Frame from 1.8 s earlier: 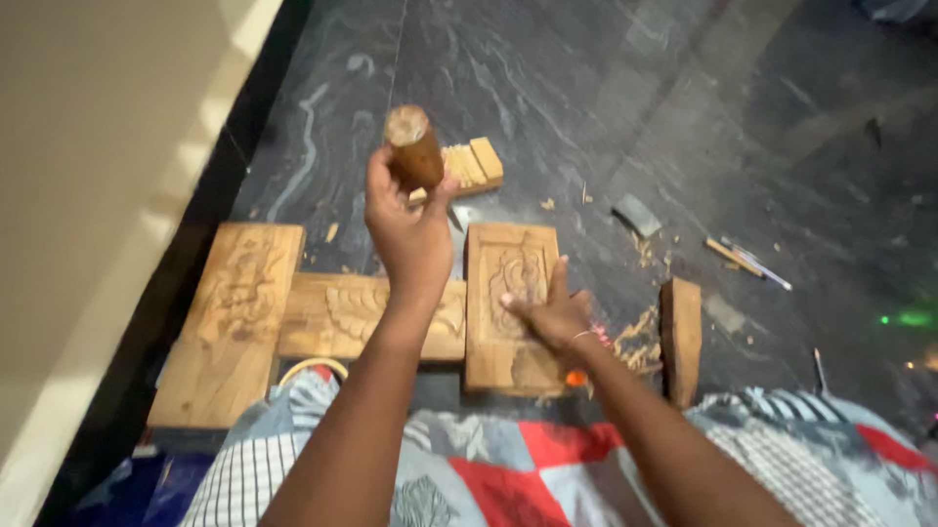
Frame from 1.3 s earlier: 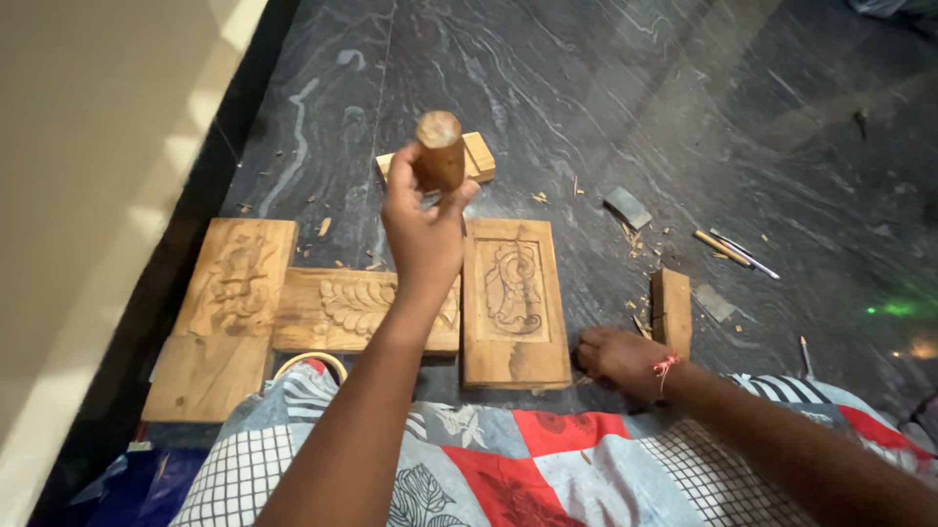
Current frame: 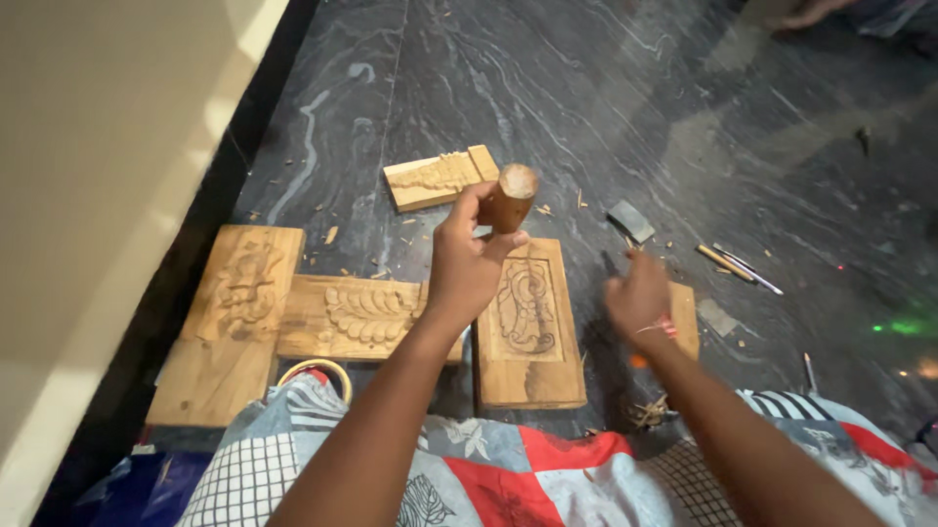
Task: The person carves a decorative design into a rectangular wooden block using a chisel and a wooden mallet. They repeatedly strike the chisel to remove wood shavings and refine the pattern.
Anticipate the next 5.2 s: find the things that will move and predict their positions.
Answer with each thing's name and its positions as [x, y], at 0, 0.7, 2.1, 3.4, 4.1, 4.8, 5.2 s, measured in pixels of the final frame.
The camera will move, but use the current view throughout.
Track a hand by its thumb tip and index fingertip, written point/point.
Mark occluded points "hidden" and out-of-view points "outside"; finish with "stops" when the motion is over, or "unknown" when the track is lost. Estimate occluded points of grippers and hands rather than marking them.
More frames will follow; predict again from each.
wooden-handled chisel: [507, 208] [535, 260] [599, 298] [536, 222] [550, 253] [546, 258] [547, 264]
long wooden mallet: [683, 328] [683, 328] [711, 276] [654, 279] [663, 235] [655, 241] [652, 244]
wooden block with framed scroll design: [526, 324] [514, 364] stops
thin metal carving tool: [629, 244] [606, 284] stops
left hand: [524, 234]/[506, 184] [539, 292]/[535, 245] [566, 328]/[594, 276] [526, 251]/[526, 212] [531, 277]/[546, 242] [528, 282]/[543, 249] [525, 287]/[541, 257]
right hand: [615, 273]/[627, 248] [537, 354]/[552, 309] [719, 292]/[715, 280] [631, 307]/[635, 268] [631, 278]/[650, 224] [634, 282]/[662, 226] [629, 288]/[649, 231]

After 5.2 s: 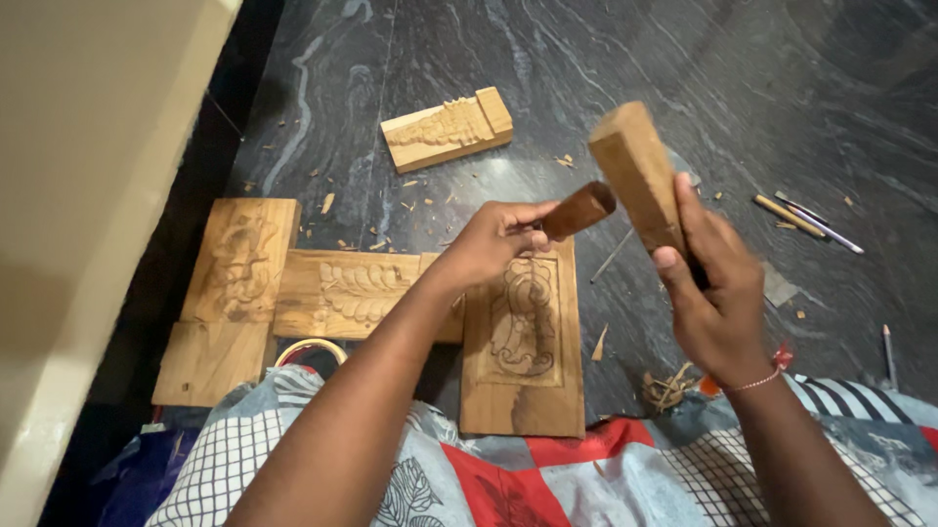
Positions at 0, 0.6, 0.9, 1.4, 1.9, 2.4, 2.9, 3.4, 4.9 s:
long wooden mallet: [654, 212] [626, 208] [615, 206] [657, 201] [646, 204] [636, 212] [655, 208] [646, 210] [645, 214]
right hand: [654, 249]/[681, 177] [633, 260]/[643, 190] [624, 259]/[642, 190] [661, 240]/[690, 174] [651, 244]/[680, 177] [637, 256]/[665, 188] [659, 250]/[692, 185] [646, 257]/[674, 198] [650, 255]/[679, 195]

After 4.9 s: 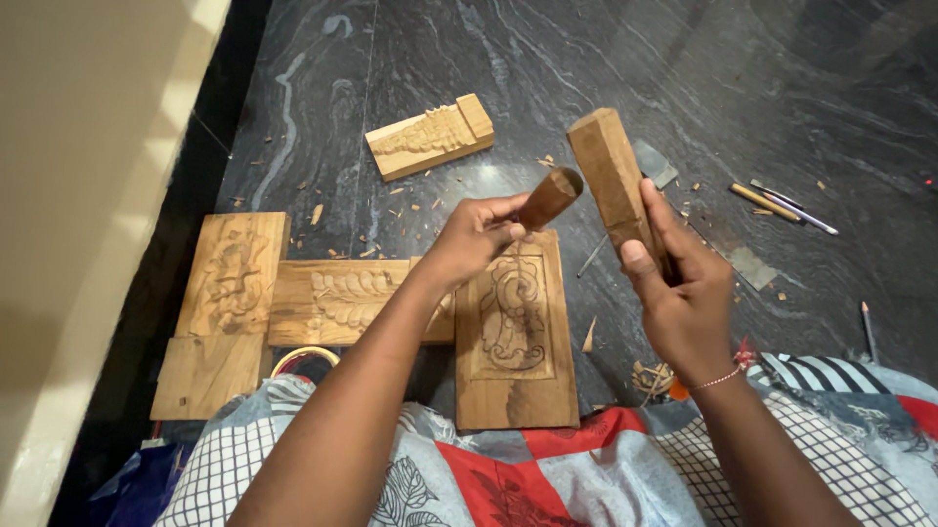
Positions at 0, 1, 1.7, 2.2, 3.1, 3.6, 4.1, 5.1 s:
wooden-handled chisel: [542, 205] [541, 209] [545, 214] [547, 215] [545, 219] [532, 209] [418, 135] [541, 213]
long wooden mallet: [619, 206] [630, 197] [611, 200] [631, 195] [599, 217] [616, 198] [648, 227] [636, 210]
left hand: [522, 233]/[537, 195] [522, 236]/[537, 199] [524, 238]/[543, 204] [526, 235]/[543, 200] [525, 237]/[542, 205] [510, 233]/[524, 204] [437, 155]/[442, 145] [520, 239]/[538, 200]
right hand: [626, 246]/[649, 186] [631, 237]/[659, 177] [619, 242]/[643, 179] [630, 241]/[663, 178] [606, 253]/[624, 193] [613, 247]/[642, 189] [657, 230]/[652, 196] [639, 235]/[658, 184]

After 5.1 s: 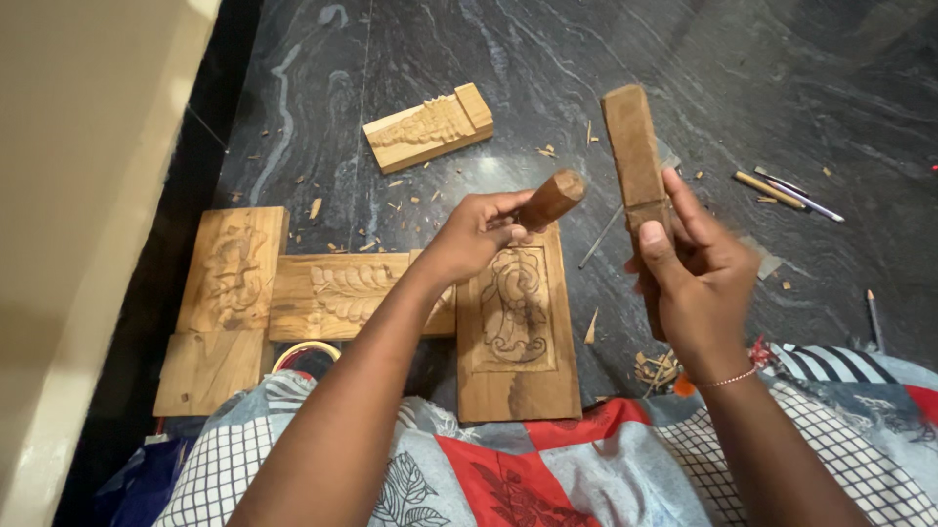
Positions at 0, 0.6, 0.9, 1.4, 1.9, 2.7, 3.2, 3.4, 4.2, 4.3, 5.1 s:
wooden-handled chisel: [544, 205] [544, 207] [548, 215] [427, 152] [449, 222] [439, 212] [445, 165] [444, 165] [459, 175] [446, 171] [466, 167]
long wooden mallet: [642, 202] [605, 205] [609, 205] [647, 224] [555, 260] [556, 258] [564, 259] [563, 256] [609, 238] [609, 239] [617, 235]
left hand: [522, 231]/[541, 192] [524, 234]/[540, 196] [526, 239]/[548, 204] [464, 176]/[439, 137] [481, 236]/[466, 202] [484, 238]/[470, 210] [474, 189]/[469, 157] [472, 190]/[461, 158] [483, 200]/[469, 166] [475, 196]/[466, 166] [497, 203]/[469, 155]
right hand: [645, 228]/[665, 175] [609, 247]/[630, 181] [613, 243]/[630, 186] [655, 230]/[659, 191] [553, 280]/[579, 225] [553, 286]/[578, 235] [561, 286]/[580, 240] [561, 286]/[579, 241] [611, 246]/[613, 217] [613, 247]/[613, 218] [624, 239]/[617, 218]

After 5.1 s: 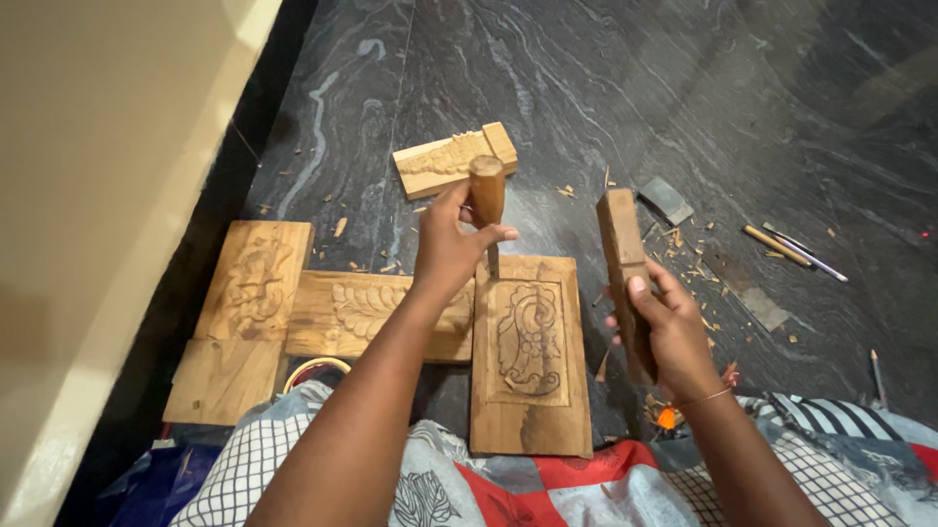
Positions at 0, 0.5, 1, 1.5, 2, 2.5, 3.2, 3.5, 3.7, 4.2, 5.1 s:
wooden-handled chisel: [488, 201] [513, 215] [503, 203] [505, 206] [507, 215] [503, 215] [465, 180] [610, 295] [620, 311] [636, 301] [557, 245]
long wooden mallet: [627, 275] [624, 111] [536, 152] [572, 114] [568, 110] [542, 191] [646, 291] [650, 325] [665, 319] [704, 278] [686, 247]
left hand: [515, 236]/[491, 189] [535, 250]/[509, 201] [525, 235]/[505, 203] [526, 239]/[510, 204] [526, 242]/[513, 196] [523, 236]/[510, 206] [494, 192]/[484, 175] [581, 308]/[608, 266] [595, 325]/[616, 290] [603, 333]/[627, 284] [549, 281]/[558, 237]
right hand: [634, 280]/[627, 259] [628, 185]/[663, 75] [566, 209]/[538, 138] [592, 173]/[592, 71] [594, 180]/[595, 71] [561, 242]/[547, 157] [656, 286]/[648, 261] [616, 333]/[628, 315] [641, 342]/[642, 314] [668, 298]/[681, 274] [674, 292]/[726, 224]

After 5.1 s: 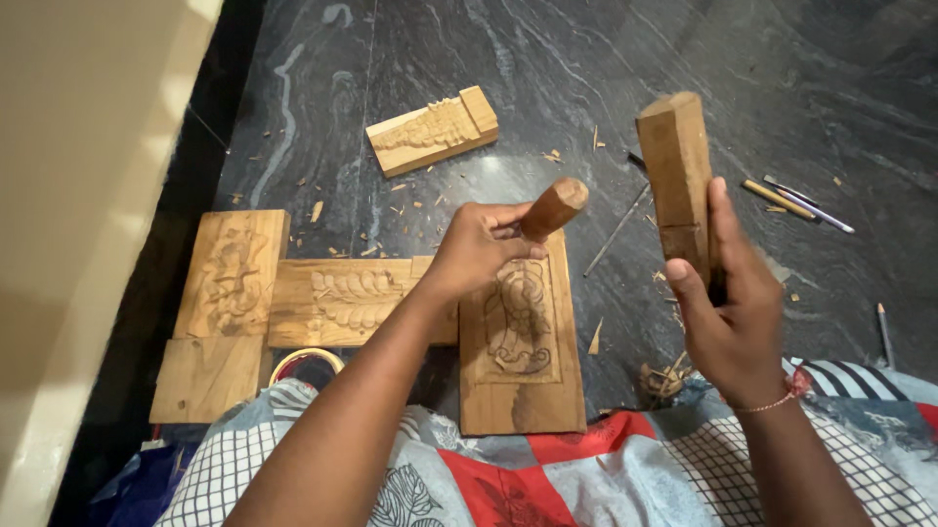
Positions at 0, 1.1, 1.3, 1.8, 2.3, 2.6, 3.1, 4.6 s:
long wooden mallet: [682, 209] [648, 209] [665, 204] [618, 214] [632, 206] [619, 211] [623, 211] [614, 209]
left hand: [540, 254]/[547, 206] [541, 251]/[545, 204] [539, 245]/[541, 197] [544, 251]/[549, 204] [544, 254]/[548, 208] [543, 255]/[548, 210] [546, 257]/[548, 213] [542, 266]/[554, 225]
right hand: [670, 259]/[725, 182] [645, 263]/[683, 190] [661, 264]/[704, 191] [626, 272]/[653, 199] [634, 263]/[660, 192] [630, 259]/[654, 190] [642, 251]/[665, 183] [635, 263]/[655, 199]

